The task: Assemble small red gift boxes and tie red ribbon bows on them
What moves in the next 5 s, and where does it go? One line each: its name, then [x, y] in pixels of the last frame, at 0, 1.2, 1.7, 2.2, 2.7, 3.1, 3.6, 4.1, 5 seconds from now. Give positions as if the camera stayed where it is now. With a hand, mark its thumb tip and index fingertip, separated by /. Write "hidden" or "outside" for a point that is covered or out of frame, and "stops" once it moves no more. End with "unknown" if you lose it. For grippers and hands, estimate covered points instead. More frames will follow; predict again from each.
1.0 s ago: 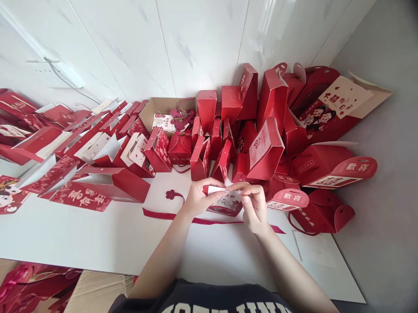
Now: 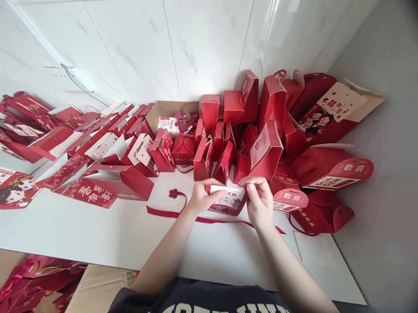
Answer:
red gift box with wedding couple print: [227, 199] hidden [220, 197] [222, 198] [220, 199] [218, 200] [219, 199] [221, 200] [223, 200]
red handle strap with flower-shaped ends: [182, 197] [182, 197] [182, 197] [182, 197] [182, 197] [182, 197] [180, 170] [225, 169] [227, 181]
right hand: [248, 185]/[247, 185] [243, 174]/[243, 165] [237, 176]/[231, 176] [243, 186]/[237, 186] [230, 191]/[229, 191] stops

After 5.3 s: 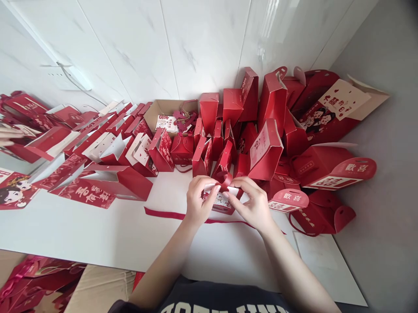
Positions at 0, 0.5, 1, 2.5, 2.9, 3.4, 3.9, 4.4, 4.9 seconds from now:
red gift box with wedding couple print: [221, 200] [221, 200] [220, 200] [215, 188] [208, 180] [206, 176] [204, 171] [206, 167] [209, 163]
red handle strap with flower-shaped ends: [225, 181] [223, 178] [223, 178] [226, 145] [214, 140] [214, 139] [205, 134] [206, 132] [210, 136]
small gold fastener pin: hidden hidden hidden hidden hidden hidden hidden [232, 150] [216, 159]
left hand: [217, 186]/[218, 185] [217, 188]/[217, 185] [219, 188]/[217, 184] [224, 162]/[219, 160] [215, 155]/[210, 157] [215, 154]/[206, 159] [204, 147]/[199, 151] [206, 151]/[201, 153] [210, 156]/[208, 153]
right hand: [228, 193]/[229, 189] [229, 189]/[228, 189] [228, 188]/[228, 189] [234, 154]/[234, 161] [224, 148]/[224, 155] [226, 148]/[223, 152] [247, 140]/[247, 130] [231, 154]/[233, 147] [221, 165]/[219, 155]

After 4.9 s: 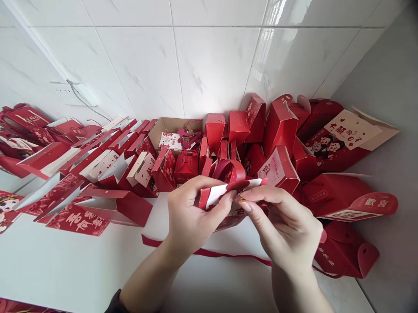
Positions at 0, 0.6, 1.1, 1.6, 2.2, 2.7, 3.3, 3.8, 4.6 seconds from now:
red gift box with wedding couple print: [229, 202] [227, 200] [228, 199] [235, 208] [233, 221] [238, 219] [239, 228] [234, 224] [232, 222]
red handle strap with flower-shaped ends: [232, 172] [235, 174] [238, 176] [264, 200] [245, 186] [278, 185] [269, 223] [266, 214] [258, 208]
small gold fastener pin: [239, 200] [242, 200] hidden hidden hidden hidden [250, 232] [246, 226] [239, 214]
left hand: [229, 193]/[227, 190] [227, 203]/[234, 200] [232, 204]/[237, 200] [243, 221]/[248, 219] [246, 211]/[235, 203] [250, 233]/[249, 230] [254, 245]/[249, 242] [250, 232]/[242, 226] [239, 219]/[231, 213]
right hand: [243, 205]/[245, 199] [250, 214]/[243, 212] [250, 215]/[245, 212] unknown

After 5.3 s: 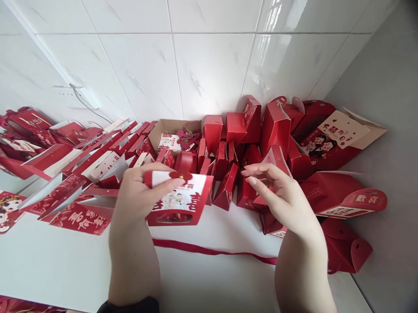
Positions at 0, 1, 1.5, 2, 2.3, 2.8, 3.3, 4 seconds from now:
red gift box with wedding couple print: [178, 199] [204, 204] [222, 215] [220, 211] [217, 213] [205, 210] [218, 224] [217, 222]
red handle strap with flower-shaped ends: [185, 165] [270, 274] [264, 244] [268, 254] [272, 270] [271, 273] [247, 227] [215, 202]
small gold fastener pin: [181, 177] [211, 205] [237, 228] [240, 234] hidden hidden hidden hidden
left hand: [182, 181]/[176, 178] [226, 236]/[238, 253] [238, 236]/[239, 234] [237, 236]/[238, 236] [239, 240]/[236, 243] [224, 240]/[229, 243] [226, 230]/[224, 225] [214, 208]/[214, 208]
right hand: [250, 181]/[245, 174] [248, 249]/[238, 243] [243, 240]/[236, 227] [248, 239]/[239, 236] [251, 250]/[240, 244] [254, 249]/[235, 239] [239, 229]/[230, 223] [222, 210]/[220, 209]

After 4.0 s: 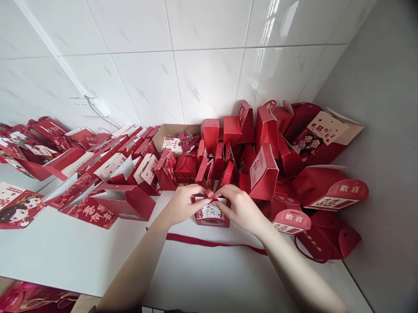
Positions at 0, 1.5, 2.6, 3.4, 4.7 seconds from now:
red gift box with wedding couple print: [212, 211] [213, 229] [220, 219] [218, 212] [218, 212]
red handle strap with flower-shaped ends: [210, 194] [215, 204] [218, 194] stops
left hand: [209, 198]/[210, 199] [207, 209]/[212, 199] [222, 202]/[214, 205] [215, 199]/[211, 201] [213, 199]/[216, 202]
right hand: [217, 201]/[215, 201] [220, 209]/[209, 210] [219, 199]/[224, 205] [227, 196]/[222, 200] [229, 199]/[223, 202]

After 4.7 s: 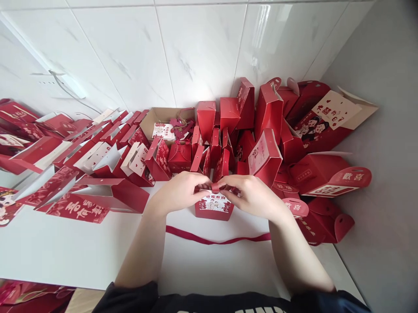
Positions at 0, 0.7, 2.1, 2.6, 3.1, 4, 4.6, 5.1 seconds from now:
red gift box with wedding couple print: [214, 205] [212, 205] [214, 197] [215, 196] [217, 197] [216, 201] [215, 202] [218, 207]
red handle strap with flower-shaped ends: [215, 187] [212, 190] [211, 168] [220, 151] [220, 152] [216, 159] [220, 165] [222, 167]
left hand: [209, 191]/[211, 194] [206, 191]/[210, 196] [214, 175]/[206, 181] [211, 163]/[209, 155] [212, 165]/[209, 158] [218, 173]/[213, 174] [218, 176]/[214, 181] [220, 179]/[215, 186]
right hand: [226, 191]/[219, 195] [217, 198]/[215, 192] [220, 187]/[217, 174] [227, 169]/[226, 156] [227, 170]/[228, 160] [224, 173]/[222, 167] [224, 175]/[224, 175] [225, 178]/[225, 179]

